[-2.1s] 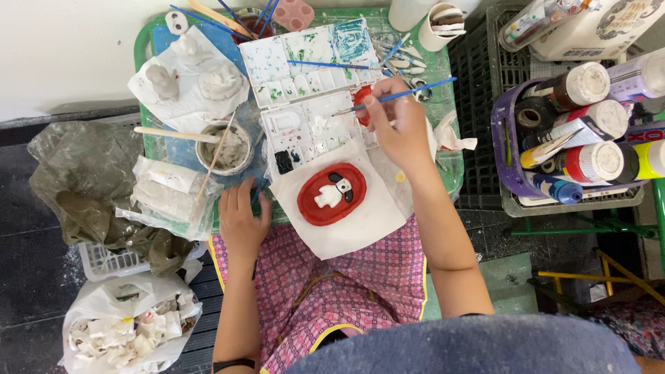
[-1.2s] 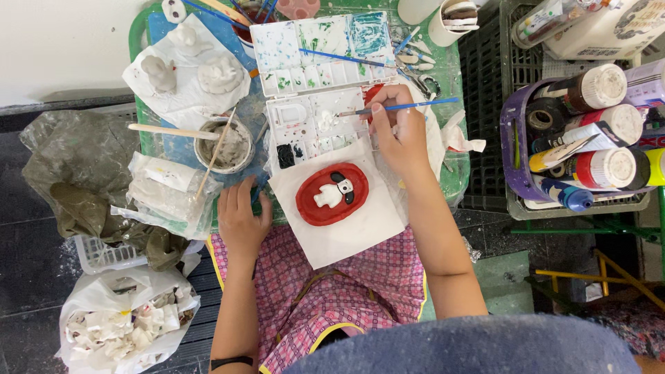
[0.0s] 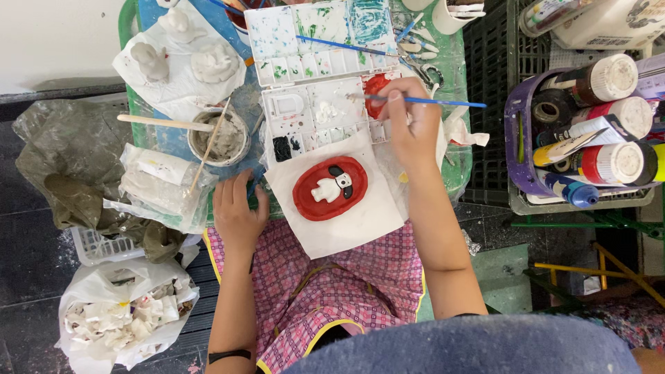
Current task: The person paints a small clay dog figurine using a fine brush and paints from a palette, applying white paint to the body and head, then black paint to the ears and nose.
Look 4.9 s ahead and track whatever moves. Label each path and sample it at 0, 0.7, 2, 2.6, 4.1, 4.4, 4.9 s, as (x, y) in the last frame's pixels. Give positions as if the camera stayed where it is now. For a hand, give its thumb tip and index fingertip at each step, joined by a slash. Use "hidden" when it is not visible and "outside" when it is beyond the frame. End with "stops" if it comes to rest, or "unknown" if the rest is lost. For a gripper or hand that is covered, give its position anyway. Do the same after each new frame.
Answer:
fine blue paintbrush with white-painted tip: (416, 101) (421, 104) (394, 236) (400, 218) (387, 195) (386, 191) (372, 208)
right hand: (392, 90)/(384, 94) (399, 94)/(393, 95) (371, 218)/(370, 217) (376, 203)/(372, 202) (354, 185)/(351, 189) (354, 181)/(352, 187) (342, 195)/(342, 195)

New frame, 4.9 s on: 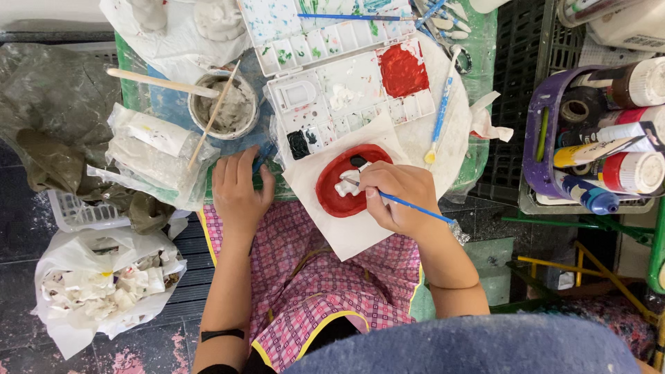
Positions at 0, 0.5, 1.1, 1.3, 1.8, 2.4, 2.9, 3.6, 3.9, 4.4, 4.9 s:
fine blue paintbrush with white-painted tip: (398, 201) (392, 207) (392, 216) (393, 214) (456, 191) (414, 224) (425, 220) (444, 214) (453, 209) (458, 219) (450, 227)
white folding paint palette: (337, 59) (337, 59) (337, 59) (337, 59) (337, 59) (337, 59) (337, 59) (311, 95) (303, 105) stops
clay dog figurine on red oval base: (353, 181) (353, 181) (353, 181) (353, 181) (353, 181) (353, 181) (353, 181) (380, 185) (385, 184) stops
white square paper napkin: (355, 188) (355, 188) (355, 188) (355, 188) (355, 188) (355, 188) (355, 188) (387, 183) (393, 180) stops
thin blue paintbrush: (353, 17) (353, 17) (353, 17) (353, 17) (353, 17) (353, 17) (353, 17) (308, 50) (297, 59) (292, 62) (289, 64)
blue sculpting tool with yellow tip: (442, 108) (442, 108) (442, 108) (442, 108) (442, 108) (442, 108) (442, 108) (425, 81) (417, 76) (414, 73) (412, 72)
left hand: (261, 165)/(253, 147) (262, 165)/(254, 148) (262, 165)/(254, 148) (262, 165)/(254, 148) (284, 185)/(283, 169) (292, 193)/(292, 177) (293, 196)/(294, 185) (308, 210)/(312, 201) (315, 216)/(320, 207) stops
right hand: (366, 184)/(367, 184) (363, 190)/(364, 188) (369, 191)/(366, 189) (366, 193)/(365, 191) (427, 178)/(423, 174) (386, 209)/(384, 209) (397, 201)/(391, 201) (408, 198)/(407, 197) (418, 195)/(415, 194) (426, 198)/(421, 197) (416, 204)/(416, 203)

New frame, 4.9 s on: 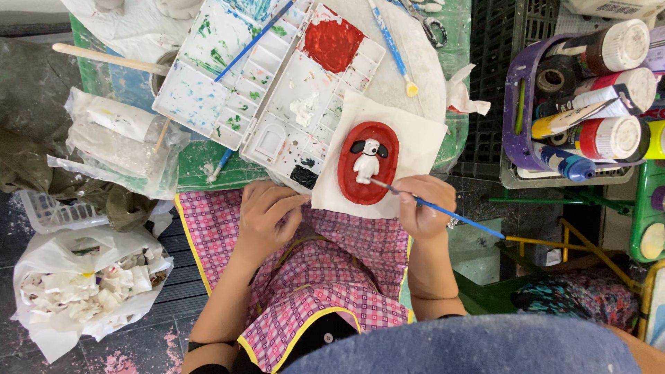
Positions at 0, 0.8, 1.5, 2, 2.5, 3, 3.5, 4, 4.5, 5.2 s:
fine blue paintbrush with white-painted tip: (435, 208) (426, 215) (370, 150) (469, 160) (429, 182) (426, 179) (453, 156) (459, 155) (462, 143) (464, 161)
white folding paint palette: (271, 83) (271, 85) (272, 96) (272, 100) (268, 92) stops
clay dog figurine on red oval base: (368, 163) (369, 163) (378, 160) (385, 151) stops
white square paper napkin: (377, 157) (378, 157) (390, 156) (393, 147) stops
thin blue paintbrush: (257, 38) (257, 41) (252, 63) (244, 75) stops
blue sculpting tool with yellow tip: (391, 44) (390, 45) (380, 35) (368, 27) stops
left hand: (297, 204)/(304, 197) (299, 204)/(306, 198) (316, 215)/(326, 206) (322, 215)/(336, 203) (322, 214)/(336, 202) (322, 214)/(335, 203) (323, 213)/(336, 203) stops
right hand: (400, 186)/(400, 184) (395, 194)/(393, 192) (346, 144)/(350, 139) (445, 149)/(449, 146) (398, 162)/(409, 162) (395, 159)/(405, 159) (428, 148)/(426, 147) (432, 147)/(429, 146) (438, 137)/(435, 141) (437, 149)/(440, 147)

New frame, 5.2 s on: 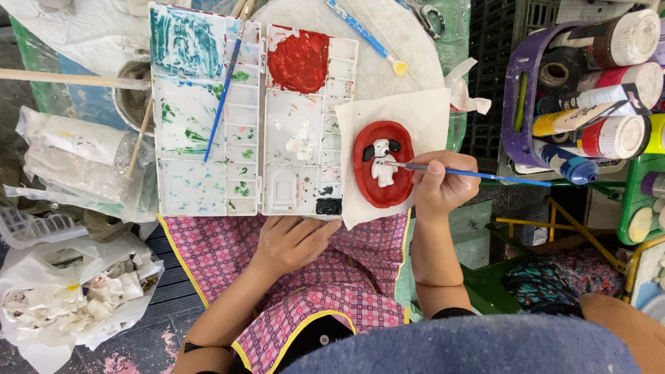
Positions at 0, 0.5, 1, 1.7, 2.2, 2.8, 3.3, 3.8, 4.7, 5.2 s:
fine blue paintbrush with white-painted tip: (465, 173) (465, 172) (470, 179) (460, 183) (463, 185) (459, 182) (465, 183) (475, 174) (457, 200) (456, 185)
white folding paint palette: (256, 117) (256, 117) (256, 117) (256, 117) (256, 117) (256, 117) (256, 117) (256, 117) (254, 119) (248, 132)
round white turntable: (352, 83) (352, 83) (352, 83) (352, 83) (352, 83) (352, 83) (352, 83) (352, 83) (348, 85) (339, 78)
thin blue paintbrush: (224, 95) (224, 95) (224, 95) (224, 95) (224, 95) (224, 95) (224, 95) (224, 95) (224, 95) (218, 112)
blue sculpting tool with yellow tip: (365, 33) (365, 33) (365, 33) (365, 33) (365, 33) (365, 33) (365, 33) (365, 33) (363, 37) (342, 26)
right hand: (438, 162)/(440, 158) (439, 162)/(441, 158) (445, 166)/(446, 161) (433, 167)/(432, 166) (432, 166)/(434, 164) (426, 161)/(429, 163) (434, 163)/(434, 164) (452, 163)/(450, 161) (433, 189)/(432, 180) (437, 174)/(438, 168)

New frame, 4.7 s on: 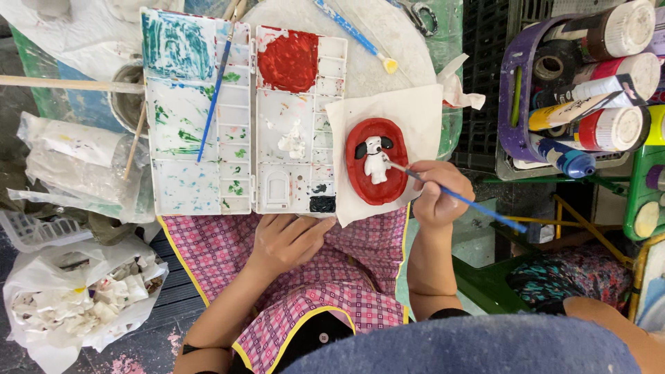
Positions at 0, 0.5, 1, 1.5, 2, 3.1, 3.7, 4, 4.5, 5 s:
fine blue paintbrush with white-painted tip: (454, 194) (453, 179) (462, 169) (452, 167) (475, 142) (483, 125) (390, 164) (393, 158) (383, 146) (383, 145)
white folding paint palette: (246, 118) (241, 132) (247, 149) (255, 158) (243, 146) stops
clay dog figurine on red oval base: (376, 161) (378, 152) (382, 137) (387, 132) (382, 135) stops
white square paper napkin: (384, 154) (383, 142) (385, 124) (387, 118) (383, 123) stops
round white turntable: (341, 81) (331, 75) (320, 76) stops
thin blue paintbrush: (215, 96) (210, 113) (216, 144) (226, 159) (213, 140) stops
blue sculpting tool with yellow tip: (353, 32) (332, 22) (305, 23) (299, 27) (304, 23) stops
left hand: (318, 230)/(331, 219) (321, 228)/(337, 218) (337, 220)/(355, 203) (349, 216)/(359, 202) (344, 215)/(361, 200) (336, 218)/(354, 203) (333, 223)/(354, 204) stops
right hand: (429, 183)/(429, 174) (434, 168)/(435, 163) (433, 153)/(431, 149) (428, 146)/(422, 147) (450, 129)/(442, 131) (464, 114)/(449, 120) (353, 155)/(357, 157) (355, 149)/(359, 151) (347, 138)/(354, 139) (348, 138)/(351, 138)

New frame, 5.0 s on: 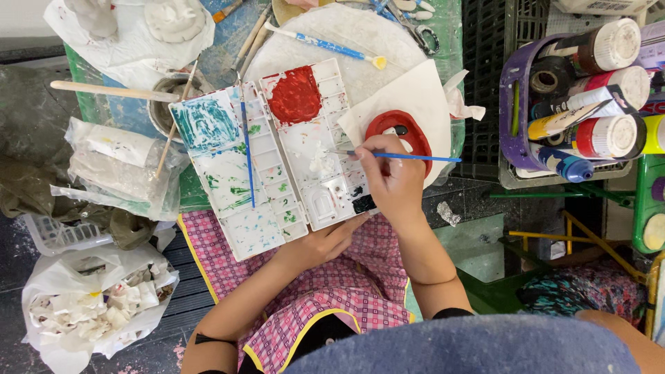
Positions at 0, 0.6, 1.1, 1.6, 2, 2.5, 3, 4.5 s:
fine blue paintbrush with white-painted tip: (395, 156) (375, 190) (470, 179) (474, 156) (470, 154) (473, 144) (473, 143) (472, 150)
left hand: (346, 231)/(367, 213) (345, 229)/(366, 214) (344, 229)/(362, 211) (341, 232)/(354, 221) stops
right hand: (362, 149)/(365, 149) (353, 178)/(349, 171) (443, 162)/(442, 159) (447, 152)/(438, 154) (443, 150)/(434, 154) (442, 145)/(432, 148) (446, 142)/(436, 145) (443, 147)/(434, 149)

